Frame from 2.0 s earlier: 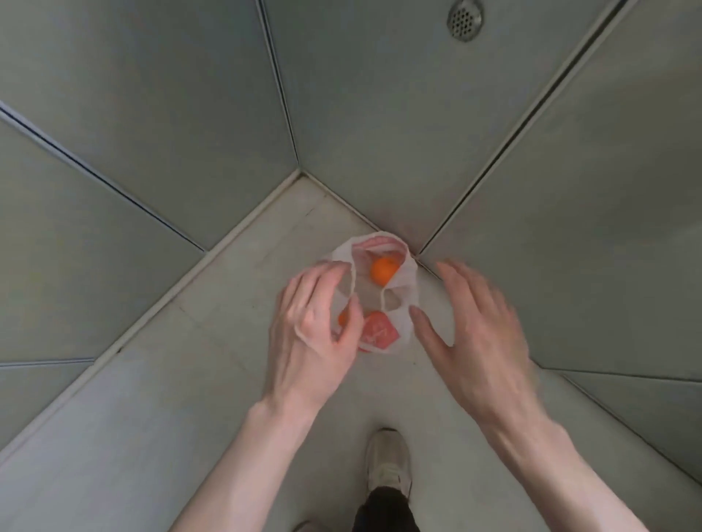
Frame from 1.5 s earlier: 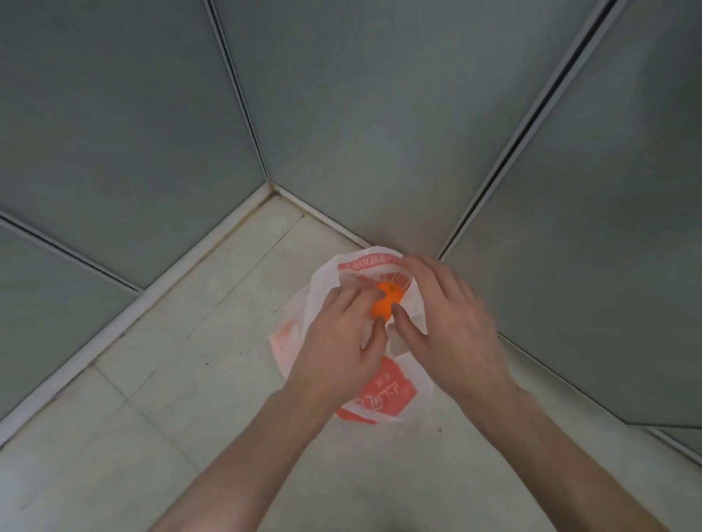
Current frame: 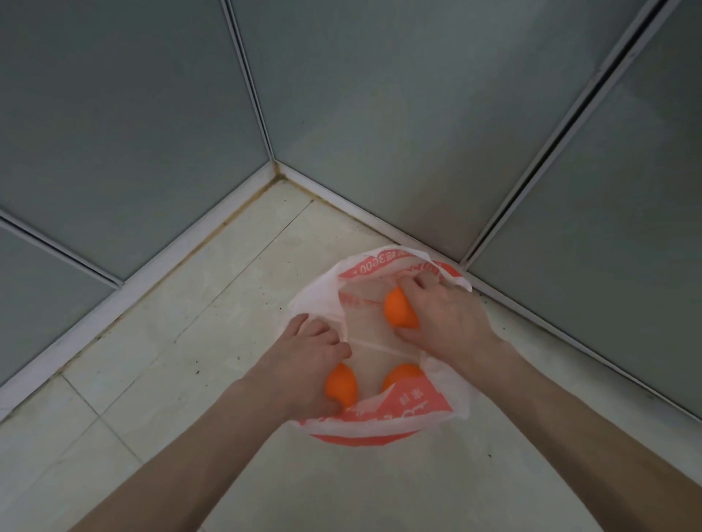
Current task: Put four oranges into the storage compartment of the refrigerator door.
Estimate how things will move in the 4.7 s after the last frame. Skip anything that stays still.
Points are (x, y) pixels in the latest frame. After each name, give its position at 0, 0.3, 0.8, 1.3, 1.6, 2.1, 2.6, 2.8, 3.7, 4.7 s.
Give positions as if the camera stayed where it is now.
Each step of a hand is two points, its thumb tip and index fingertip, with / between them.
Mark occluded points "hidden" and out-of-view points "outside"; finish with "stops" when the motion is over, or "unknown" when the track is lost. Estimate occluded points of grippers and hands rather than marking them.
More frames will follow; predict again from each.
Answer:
orange: (403, 308) (401, 310) (396, 293) (410, 302) (417, 296) (568, 219) hidden hidden hidden hidden
orange: (340, 386) (343, 388) (354, 356) (368, 325) (372, 322) (359, 241) hidden hidden hidden hidden
left hand: (343, 403)/(350, 356) (344, 410)/(359, 348) (360, 370)/(375, 314) (390, 353)/(370, 288) (395, 367)/(374, 288) (493, 346)/(321, 138) unknown
right hand: (396, 325)/(401, 277) (395, 337)/(399, 276) (376, 317)/(398, 256) (392, 325)/(409, 260) (395, 321)/(421, 257) (543, 281)/(573, 152) unknown

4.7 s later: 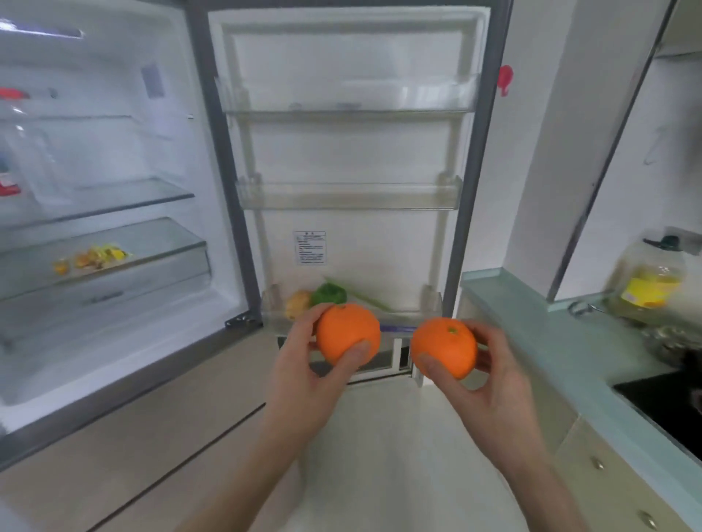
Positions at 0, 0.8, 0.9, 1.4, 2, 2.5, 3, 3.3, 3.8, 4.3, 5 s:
orange: (444, 349) (351, 168) (344, 163) (333, 163) (341, 182) (340, 189) (343, 188) (343, 188) (343, 188) (343, 188) hidden
orange: (348, 335) (279, 166) (275, 161) (270, 154) (285, 178) (290, 179) (289, 181) (289, 181) (289, 181) hidden hidden
left hand: (369, 349)/(337, 306) (296, 168)/(264, 142) (286, 160)/(262, 138) (282, 155)/(262, 135) (292, 176)/(287, 147) (294, 177)/(295, 161) (287, 155)/(287, 145) (280, 166)/(279, 152) (291, 216)/(294, 186) (457, 345)/(474, 292) unknown
right hand: (424, 367)/(456, 325) (340, 152)/(352, 138) (334, 147)/(346, 133) (307, 153)/(325, 136) (304, 168)/(316, 150) (313, 169)/(316, 156) (313, 153)/(322, 134) (312, 170)/(330, 145) (323, 230)/(358, 198) (496, 411)/(599, 393) unknown

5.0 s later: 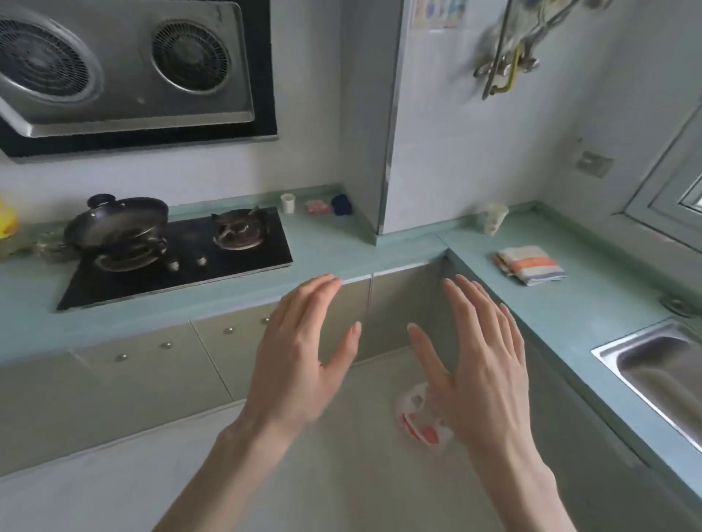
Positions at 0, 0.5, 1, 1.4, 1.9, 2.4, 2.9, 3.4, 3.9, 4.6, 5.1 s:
small orange: hidden hidden hidden (418, 391) (418, 391) (418, 391) (418, 391) (412, 395) (410, 393) (420, 386) (425, 369)
large orange: hidden hidden hidden hidden (425, 420) (425, 420) (425, 420) (425, 423) (423, 423) (430, 406) (438, 390)
left hand: (352, 323)/(339, 281) (421, 283)/(417, 259) (438, 282)/(440, 267) (434, 329)/(434, 319) (422, 389)/(424, 381) (428, 401)/(432, 401) (409, 411)/(412, 405) (407, 416)/(412, 409) (404, 413)/(408, 403) (423, 408)/(423, 394) (425, 398)/(428, 378)
right hand: (421, 329)/(452, 286) (465, 297)/(498, 272) (470, 302)/(491, 287) (456, 344)/(469, 333) (433, 400)/(443, 390) (434, 406)/(438, 396) (423, 413)/(433, 401) (420, 424)/(429, 423) (418, 425)/(429, 427) (423, 410)/(436, 404) (431, 397)/(446, 389)

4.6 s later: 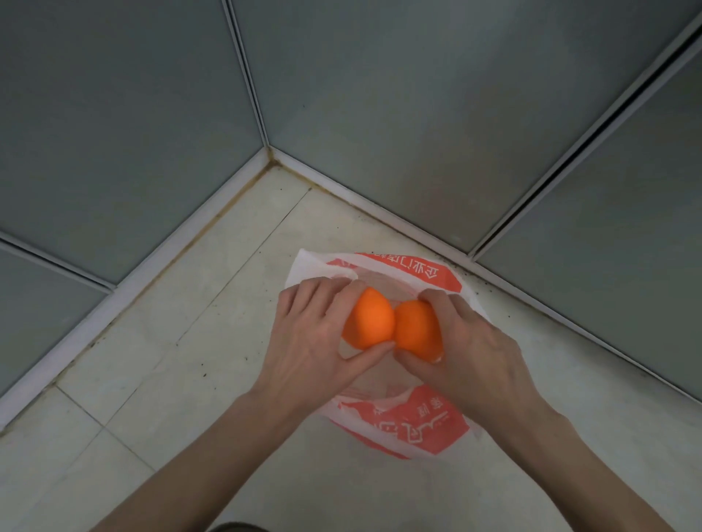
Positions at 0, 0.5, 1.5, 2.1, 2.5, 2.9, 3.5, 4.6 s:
small orange: (369, 319) (369, 213) hidden hidden hidden hidden hidden hidden
large orange: (418, 329) (469, 262) hidden hidden hidden hidden hidden hidden
left hand: (391, 340)/(362, 288) (394, 323)/(362, 227) unknown
right hand: (392, 347)/(417, 296) (428, 308)/(468, 228) unknown

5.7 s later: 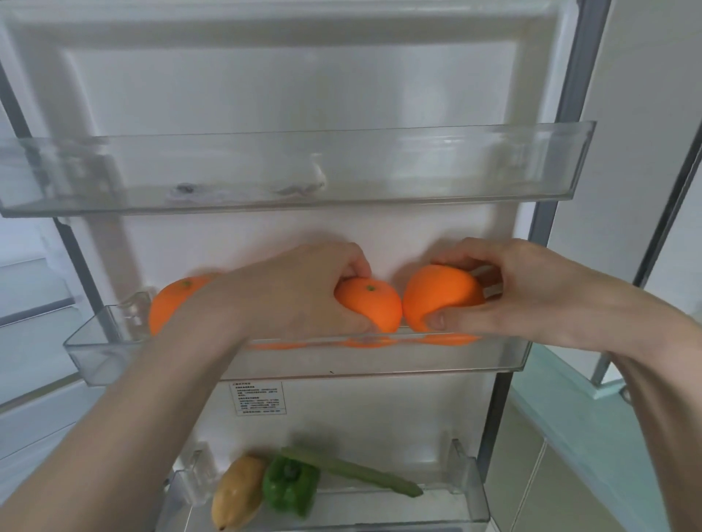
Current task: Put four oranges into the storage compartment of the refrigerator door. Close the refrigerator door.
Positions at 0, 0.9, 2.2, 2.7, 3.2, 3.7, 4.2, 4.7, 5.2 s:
refrigerator door with clear shelves: (313, 274) (313, 274) (313, 274) (330, 273) (364, 315) (252, 401) outside outside outside
left hand: (381, 337)/(374, 285) (385, 383)/(368, 323) (512, 473)/(462, 420) (574, 398)/(533, 338) outside unknown
right hand: (427, 329)/(422, 272) (468, 355)/(475, 279) (572, 389)/(564, 312) (574, 311)/(528, 270) outside/(655, 404) unknown

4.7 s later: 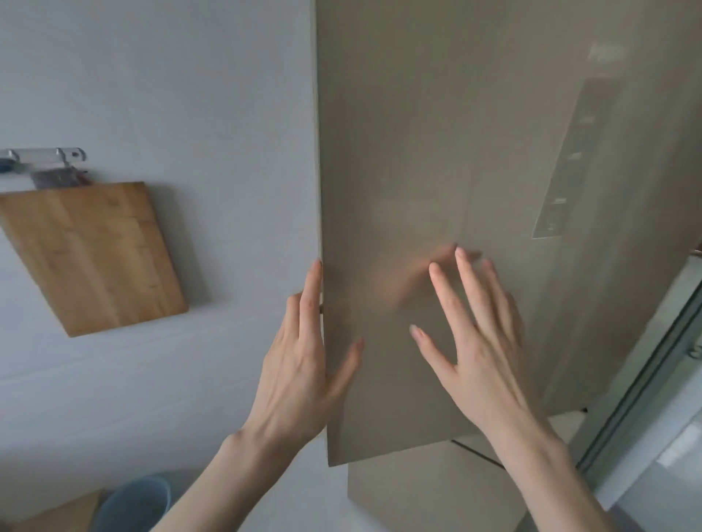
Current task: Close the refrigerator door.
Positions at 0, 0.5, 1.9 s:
refrigerator door with clear shelves: (483, 203) (455, 196) (503, 198)
left hand: (362, 338)/(314, 261) (364, 275)/(332, 219) (389, 260)/(387, 224)
right hand: (421, 328)/(440, 267) (411, 290)/(430, 242) (426, 261)/(443, 226)

